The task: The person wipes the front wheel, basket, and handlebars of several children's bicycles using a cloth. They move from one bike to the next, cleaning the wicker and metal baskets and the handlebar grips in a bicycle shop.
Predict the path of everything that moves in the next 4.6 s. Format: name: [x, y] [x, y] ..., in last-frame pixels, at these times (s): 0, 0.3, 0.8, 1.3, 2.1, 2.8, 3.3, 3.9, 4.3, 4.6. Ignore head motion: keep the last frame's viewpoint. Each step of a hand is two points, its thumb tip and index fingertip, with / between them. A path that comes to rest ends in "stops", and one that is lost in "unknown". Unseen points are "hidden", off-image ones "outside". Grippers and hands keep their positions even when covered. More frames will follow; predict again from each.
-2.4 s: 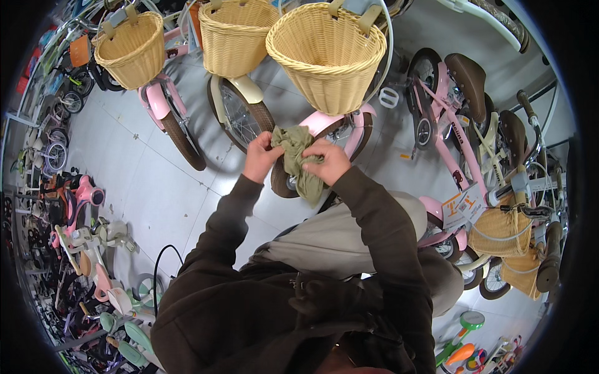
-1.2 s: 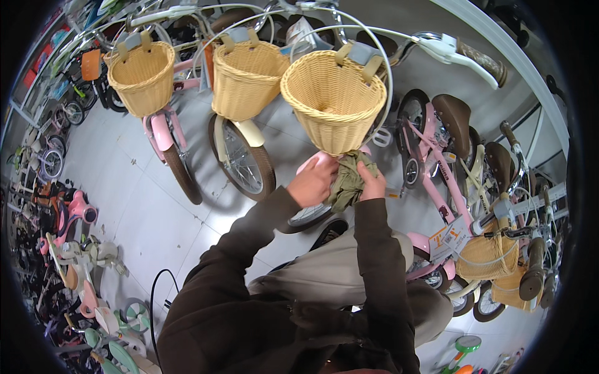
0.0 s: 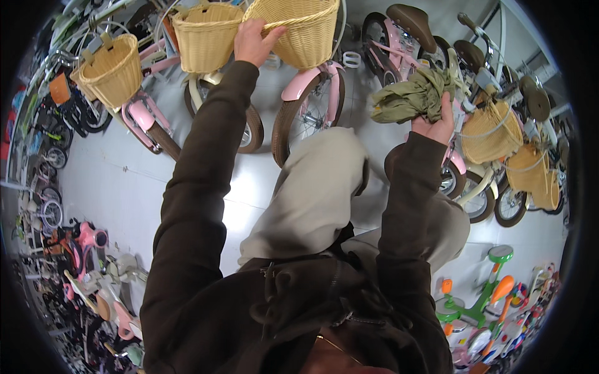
olive green cloth: [412, 96] [391, 93] [393, 77] [408, 87] [409, 34] [413, 29] [408, 11] [394, 59] [385, 81] [387, 79]
pink bicycle with wicker basket: [299, 30] [309, 26] [326, 23] [355, 22] [353, 15] [347, 16] [345, 15] [350, 17] [374, 41] [374, 36]
left hand: [286, 31]/[266, 30] [311, 31]/[288, 29] [360, 33]/[335, 27] [378, 62]/[383, 37] [351, 42]/[336, 33] [352, 40]/[334, 30] [337, 47]/[320, 36] [364, 43]/[350, 33] [330, 29]/[325, 20] [334, 24]/[347, 27]
right hand: [445, 92]/[435, 79] [423, 85]/[416, 72] [416, 62]/[412, 54] [433, 74]/[431, 70] [391, 38]/[410, 31] [406, 34]/[412, 28] [413, 19]/[407, 12] [389, 55]/[401, 50] [415, 60]/[412, 53] [417, 59]/[414, 53]

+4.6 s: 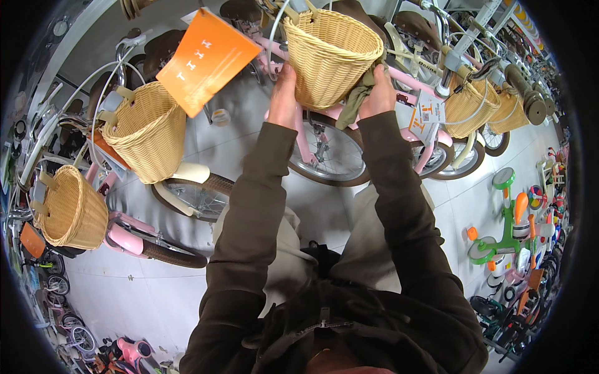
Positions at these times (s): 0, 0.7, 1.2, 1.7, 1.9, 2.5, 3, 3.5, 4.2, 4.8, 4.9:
olive green cloth: [357, 97] [377, 51] [365, 81] [354, 72] [341, 54] [377, 56] [357, 93] [350, 107] [346, 132] [288, 138] [282, 133]
pink bicycle with wicker basket: [329, 58] [335, 57] [343, 50] [342, 50] [339, 48] [340, 56] [333, 59] [328, 62] [342, 55] stops
left hand: [287, 64]/[296, 58] [303, 74]/[309, 70] [317, 83]/[332, 80] [317, 91]/[326, 88] [318, 86]/[327, 85] [305, 88]/[317, 88] [303, 87]/[312, 86] [311, 75]/[320, 78] [325, 81]/[330, 78] [265, 95]/[257, 87] [238, 105]/[231, 98]
right hand: [381, 65]/[372, 57] [359, 69]/[376, 44] [319, 99]/[313, 83] [320, 99]/[313, 85] [341, 84]/[331, 68] [352, 79]/[353, 56] [372, 47]/[358, 41] [359, 60]/[345, 60] [358, 94]/[339, 93] [300, 108]/[282, 104] [292, 102]/[278, 97]

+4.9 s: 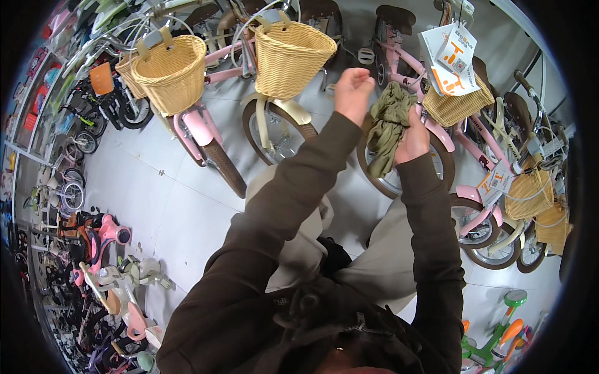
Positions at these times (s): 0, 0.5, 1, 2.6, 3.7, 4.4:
olive green cloth: [388, 123] [354, 98] [344, 88] [300, 43] [358, 72] [338, 54]
cream bicycle with wicker basket: [290, 60] [290, 60] [293, 59] [304, 44] [300, 44] [297, 48]
left hand: [372, 80]/[368, 72] [257, 74]/[255, 68] [295, 85]/[262, 47] [310, 67]/[288, 46] [294, 54]/[275, 41] [277, 55]/[278, 47]
right hand: [409, 105]/[399, 95] [382, 79]/[366, 71] [365, 73]/[351, 68] [303, 61]/[297, 49] [357, 58]/[355, 55] [340, 71]/[340, 54]

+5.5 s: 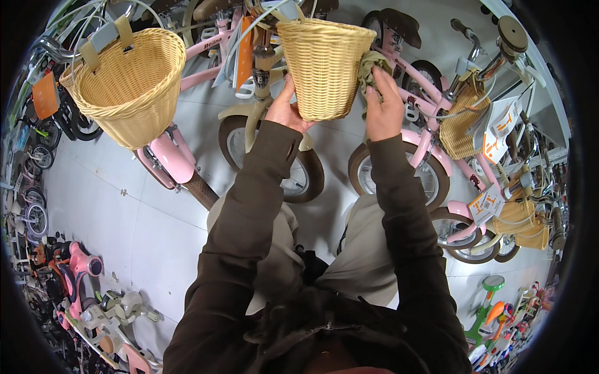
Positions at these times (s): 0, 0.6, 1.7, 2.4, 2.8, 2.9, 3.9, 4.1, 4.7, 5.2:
olive green cloth: [373, 71] [320, 45] [318, 40] [73, 96] [130, 86] [138, 93] [307, 115] [292, 119] [323, 163] [199, 148]
cream bicycle with wicker basket: [324, 69] [310, 69] [313, 69] [277, 83] stops
pink bicycle with wicker basket: [129, 88] [129, 88] [129, 88] [153, 83] [155, 65] [152, 67] [165, 68] [163, 66] [161, 74] [140, 89]
left hand: [287, 73]/[307, 74] [285, 77]/[272, 60] [332, 84]/[319, 64] [132, 142]/[134, 126] [157, 120]/[156, 107] [155, 121]/[153, 108] [150, 113]/[158, 105] [148, 111]/[157, 103] [142, 114]/[154, 105] [151, 118]/[160, 113]
right hand: [369, 89]/[370, 67] [323, 72]/[325, 42] [320, 36]/[319, 34] [100, 86]/[52, 99] [144, 117]/[133, 112] [161, 118]/[146, 115] [327, 83]/[325, 60] [325, 89]/[324, 59] [391, 175]/[387, 133] [218, 118]/[209, 98]

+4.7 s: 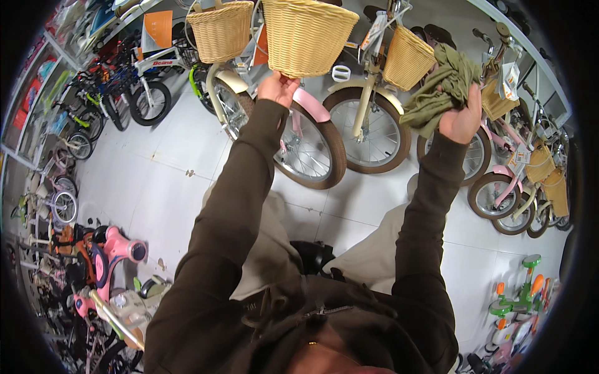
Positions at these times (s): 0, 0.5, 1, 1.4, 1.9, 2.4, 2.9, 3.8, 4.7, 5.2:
olive green cloth: [442, 89] [349, 89] [330, 77] [369, 67] [363, 70] [356, 74] [206, 95] [161, 90] [173, 87] [194, 78]
pink bicycle with wicker basket: [307, 37] [309, 36] [304, 36] [281, 28] [279, 29] [294, 35] [244, 33] [244, 33] hidden hidden
green-forked bicycle with black wire basket: [187, 56] [187, 56] [187, 56] [187, 56] [187, 56] [187, 56] [187, 56] [187, 56] [187, 56] [210, 50]
left hand: [274, 68]/[285, 64] [289, 70]/[297, 68] [289, 61]/[307, 65] [288, 64]/[308, 64] [290, 70]/[312, 68] [306, 76]/[319, 83] [195, 77]/[214, 77] [164, 84]/[168, 84] [176, 71]/[182, 75] [200, 60]/[207, 65]
right hand: [473, 86]/[467, 70] [382, 61]/[369, 52] [348, 56]/[350, 45] [381, 50]/[379, 44] [391, 61]/[387, 59] [349, 70]/[364, 76] [211, 81]/[218, 73] [157, 76]/[163, 74] [172, 80]/[187, 73] [196, 72]/[201, 68]

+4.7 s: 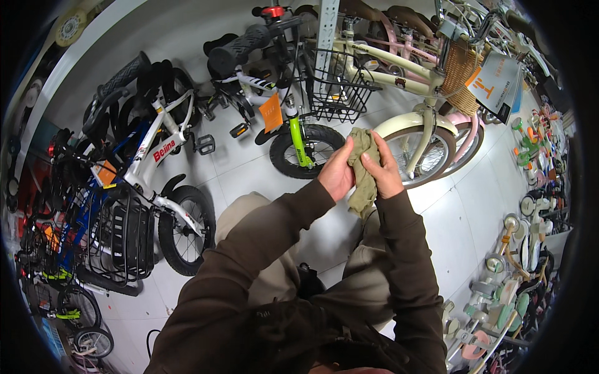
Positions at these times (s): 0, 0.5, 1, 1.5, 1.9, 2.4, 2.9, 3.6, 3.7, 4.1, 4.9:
olive green cloth: [363, 168] [388, 138] [383, 125] [395, 128] [395, 114] [305, 98] [252, 151] [348, 152] [357, 139] [325, 114] [269, 72]
green-forked bicycle with black wire basket: [337, 86] [337, 85] [330, 100] [316, 123] [307, 154] [308, 152] [319, 145] [301, 149] [303, 148] [300, 152] [311, 146]
left hand: [350, 136]/[370, 141] [319, 105]/[326, 112] [299, 120]/[306, 123] [279, 146]/[285, 144] [255, 171]/[264, 174] [272, 167]/[278, 169] [271, 165]/[282, 160] [264, 167]/[268, 167] [265, 167]/[269, 167] [245, 160]/[246, 153] [282, 160]/[252, 130]
right hand: [363, 156]/[368, 134] [407, 126]/[403, 119] [400, 108]/[395, 102] [415, 111]/[408, 104] [411, 99]/[406, 87] [308, 112]/[302, 106] [282, 170]/[255, 167] [378, 168]/[365, 169] [382, 149]/[371, 149] [329, 89]/[317, 79] [255, 84]/[248, 83]

